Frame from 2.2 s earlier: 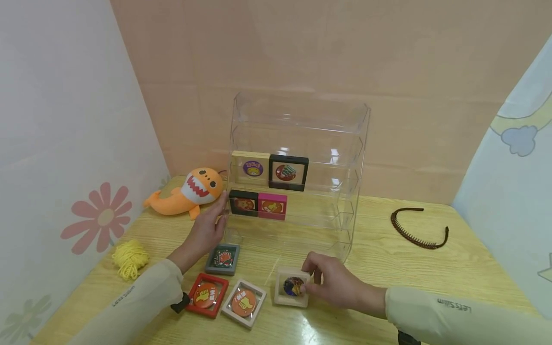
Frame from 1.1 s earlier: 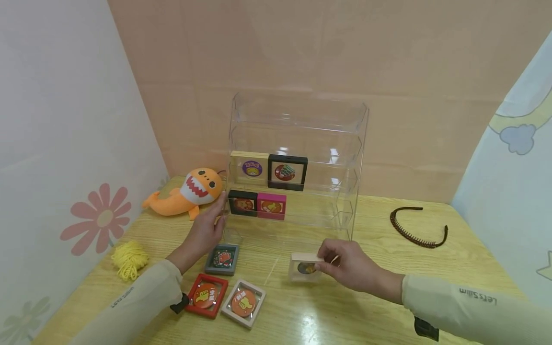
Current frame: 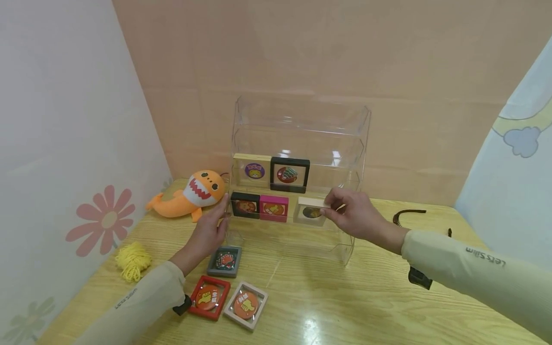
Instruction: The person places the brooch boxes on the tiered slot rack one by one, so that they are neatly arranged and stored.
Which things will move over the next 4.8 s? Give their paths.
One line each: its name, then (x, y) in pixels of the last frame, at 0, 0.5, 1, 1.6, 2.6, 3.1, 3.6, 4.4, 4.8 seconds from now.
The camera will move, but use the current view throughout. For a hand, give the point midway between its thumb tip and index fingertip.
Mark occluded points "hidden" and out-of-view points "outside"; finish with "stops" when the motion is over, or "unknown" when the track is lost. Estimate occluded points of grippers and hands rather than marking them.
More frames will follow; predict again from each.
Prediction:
right hand: (329, 213) (327, 205) (324, 206) (321, 211) (318, 212) (317, 212) (320, 210) (294, 259) (282, 285)

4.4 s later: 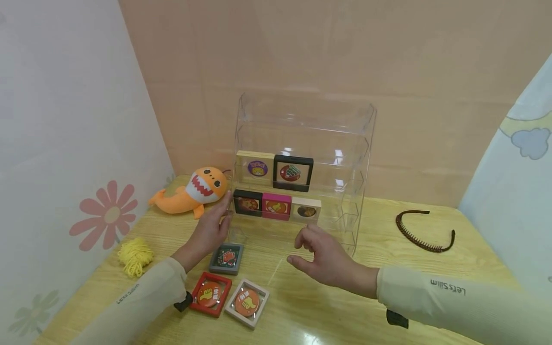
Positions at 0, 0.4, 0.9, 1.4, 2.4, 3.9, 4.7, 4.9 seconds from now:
cream brooch box with orange badge: (247, 303) (247, 303) (247, 303) (246, 302) (248, 302) (267, 299) (305, 279) (317, 271)
right hand: (297, 258) (284, 283) (268, 306) (261, 308) (265, 313) (286, 298) (322, 281) (334, 271)

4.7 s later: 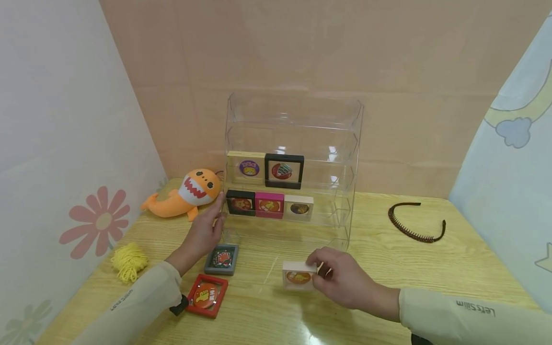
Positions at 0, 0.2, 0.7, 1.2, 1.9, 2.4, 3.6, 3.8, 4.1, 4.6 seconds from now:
cream brooch box with orange badge: (299, 275) (311, 267) (326, 249) (332, 228) (332, 195) (329, 205) (326, 210) stops
right hand: (316, 276) (328, 265) (345, 248) (353, 225) (353, 194) (349, 202) (346, 209) (346, 210) stops

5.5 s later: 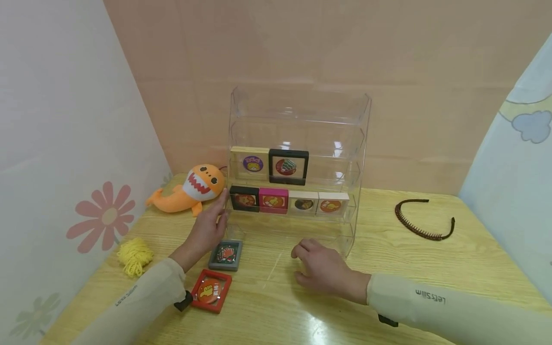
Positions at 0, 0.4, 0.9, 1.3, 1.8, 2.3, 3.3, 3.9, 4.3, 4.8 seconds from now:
gray brooch box: (226, 254) (226, 254) (226, 254) (226, 254) (229, 255) (239, 260) (252, 266) (253, 268) (258, 258) (254, 234)
right hand: (299, 270) (280, 279) (251, 268) (240, 260) (241, 257) (251, 263) (264, 271) (267, 268) (271, 259) (268, 234)

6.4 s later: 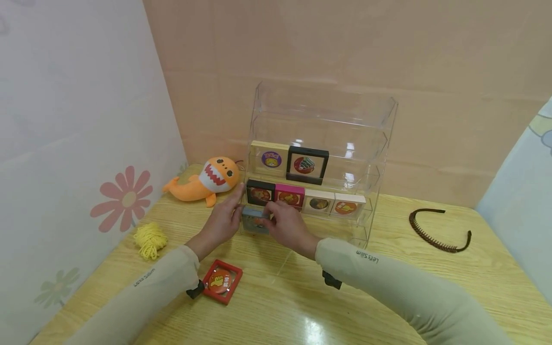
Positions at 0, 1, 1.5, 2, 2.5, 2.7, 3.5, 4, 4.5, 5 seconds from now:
red brooch box: (222, 282) (222, 282) (222, 282) (222, 282) (221, 281) (221, 281) (232, 286) (250, 292) (262, 297) (283, 290)
right hand: (266, 222) (263, 238) (247, 270) (234, 283) (234, 290) (235, 291) (247, 298) (264, 301) (277, 302) (299, 292)

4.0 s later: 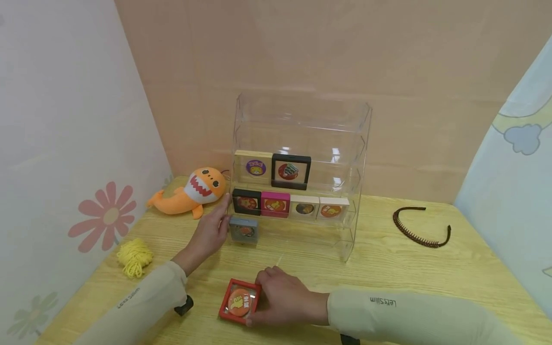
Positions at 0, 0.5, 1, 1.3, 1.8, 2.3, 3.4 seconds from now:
red brooch box: (240, 302) (252, 306) (272, 297) (285, 286) (289, 240) (282, 222) (274, 229)
right hand: (254, 310) (267, 310) (289, 298) (303, 288) (307, 245) (298, 225) (290, 232)

